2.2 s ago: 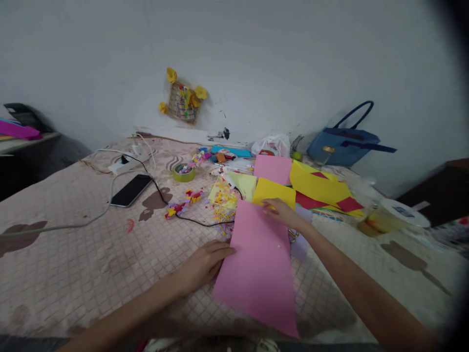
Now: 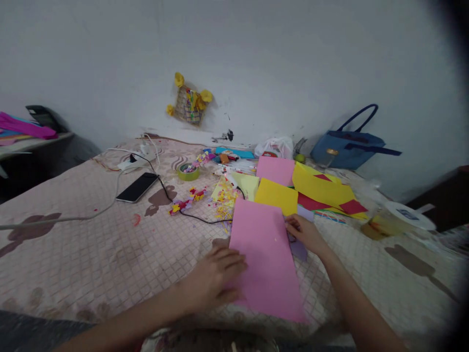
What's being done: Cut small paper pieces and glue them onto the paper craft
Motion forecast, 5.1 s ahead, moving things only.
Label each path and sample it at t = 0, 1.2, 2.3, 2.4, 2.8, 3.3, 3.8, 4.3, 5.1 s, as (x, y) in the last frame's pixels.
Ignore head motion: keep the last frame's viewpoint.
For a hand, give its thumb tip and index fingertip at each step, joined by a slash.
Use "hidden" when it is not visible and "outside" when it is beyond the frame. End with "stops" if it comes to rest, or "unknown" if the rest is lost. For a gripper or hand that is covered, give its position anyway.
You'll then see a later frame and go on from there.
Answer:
large pink paper sheet: (265, 256) (262, 256) (262, 256) (262, 255) (264, 254) (231, 231) (231, 232) (231, 227) (232, 225)
metal scissors: (291, 234) (289, 231) (290, 231) (290, 231) (290, 230) (283, 226) stops
colorful paper flower craft: (188, 201) (191, 196) (181, 194) stops
left hand: (241, 291)/(249, 266) (181, 204)/(185, 195) (227, 237)/(231, 227) (234, 238)/(235, 224) (231, 233)/(236, 218) (204, 218)/(204, 205) (205, 286)/(215, 270) (212, 271)/(215, 268) (206, 250)/(203, 257)
right hand: (286, 225)/(285, 223) (287, 222)/(287, 222) (287, 228)/(286, 225) (287, 229)/(285, 225) (289, 230)/(285, 225) (286, 238)/(283, 229) (264, 279)/(256, 274) (261, 261)/(262, 267) (250, 256)/(254, 264)

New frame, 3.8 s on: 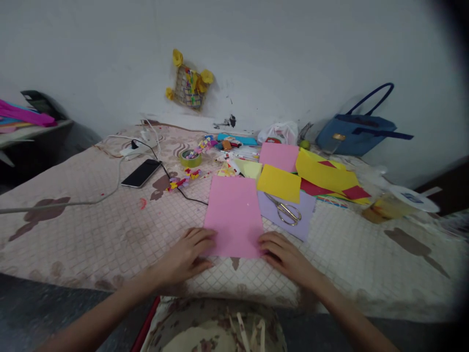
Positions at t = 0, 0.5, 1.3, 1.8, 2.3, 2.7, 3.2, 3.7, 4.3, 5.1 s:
left hand: (210, 262)/(219, 248) (216, 249)/(219, 247) (210, 231)/(207, 238) (217, 236)/(217, 234) (225, 255)/(227, 246) (224, 249)/(225, 248) (217, 241)/(216, 245) (210, 237)/(210, 241) (203, 237)/(203, 243) (221, 245)/(227, 233)
right hand: (265, 257)/(257, 252) (263, 241)/(263, 246) (252, 237)/(255, 244) (254, 241)/(258, 246) (250, 253)/(247, 248) (242, 249)/(242, 249) (245, 241)/(246, 246) (248, 240)/(252, 246) (255, 240)/(261, 247) (266, 242)/(268, 247)

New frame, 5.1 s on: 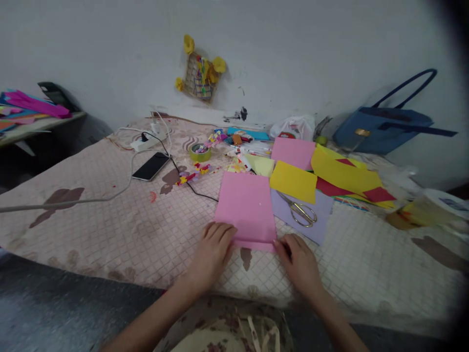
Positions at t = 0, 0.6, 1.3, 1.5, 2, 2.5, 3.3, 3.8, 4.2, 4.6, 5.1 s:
left hand: (232, 244)/(238, 231) (228, 238)/(227, 241) (217, 237)/(218, 239) (218, 238)/(219, 241) (218, 238)/(218, 241) (216, 237)/(214, 241) (213, 237)/(215, 232) (224, 249)/(249, 245) (228, 254)/(245, 248) (214, 251)/(234, 242) (227, 266)/(244, 250)
right hand: (279, 244)/(280, 248) (266, 244)/(270, 253) (267, 245)/(271, 251) (268, 252)/(271, 255) (267, 246)/(271, 253) (269, 246)/(274, 254) (276, 249)/(277, 250) (279, 252)/(276, 244) (255, 271)/(248, 250) (265, 278)/(258, 251) (277, 281)/(272, 255)

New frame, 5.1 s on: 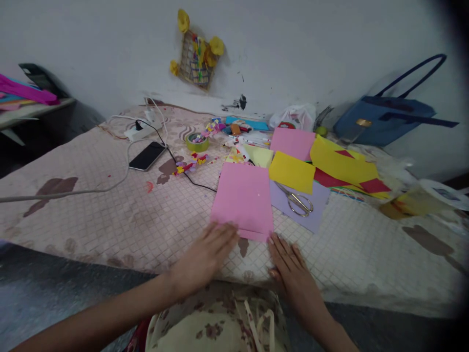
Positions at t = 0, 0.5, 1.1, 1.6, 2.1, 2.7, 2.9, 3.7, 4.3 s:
metal scissors: (295, 200) (295, 200) (295, 200) (295, 200) (294, 197) (301, 206) (300, 232) (301, 248) (300, 248)
left hand: (224, 253)/(241, 238) (252, 288)/(259, 253) (208, 264)/(220, 235) (195, 256)/(207, 231) (241, 268)/(256, 242) (239, 232)/(246, 220) (247, 225)/(250, 222) (261, 229)/(267, 227) (260, 238)/(276, 238)
right hand: (272, 267)/(268, 243) (258, 267)/(256, 240) (256, 269)/(251, 242) (288, 275)/(280, 251) (293, 201)/(298, 199) (302, 215)/(302, 209) (303, 245)/(301, 232) (303, 259)/(307, 249) (303, 259)/(307, 248)

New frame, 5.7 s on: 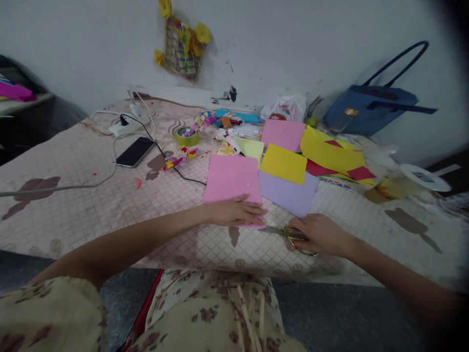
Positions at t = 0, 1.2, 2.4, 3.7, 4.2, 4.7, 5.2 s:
metal scissors: (288, 234) (286, 234) (283, 234) (281, 233) stops
left hand: (250, 226)/(268, 227) (250, 225)/(268, 226) (251, 226)/(266, 226) (243, 217)/(258, 220) (240, 223)/(256, 224) stops

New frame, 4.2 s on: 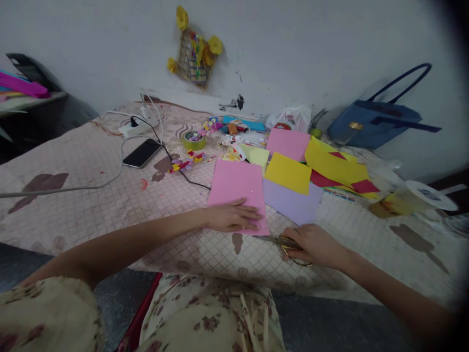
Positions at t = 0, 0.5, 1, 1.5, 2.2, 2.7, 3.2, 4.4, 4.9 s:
metal scissors: (282, 242) (282, 242) (281, 242) (277, 241) (275, 239) (274, 240) stops
left hand: (244, 230)/(260, 232) (245, 229)/(260, 232) (244, 229)/(261, 232) (245, 229)/(261, 232) (245, 229)/(260, 232) (245, 229)/(260, 232) (246, 229)/(261, 232) (236, 225)/(252, 226) (228, 229)/(245, 231)
right hand: (286, 252)/(290, 244) (287, 250)/(291, 244) (286, 251)/(290, 244) (283, 251)/(287, 244) (279, 251)/(283, 242) (278, 250)/(281, 242) (277, 250)/(280, 242) (277, 249)/(277, 241) (272, 249)/(274, 238)

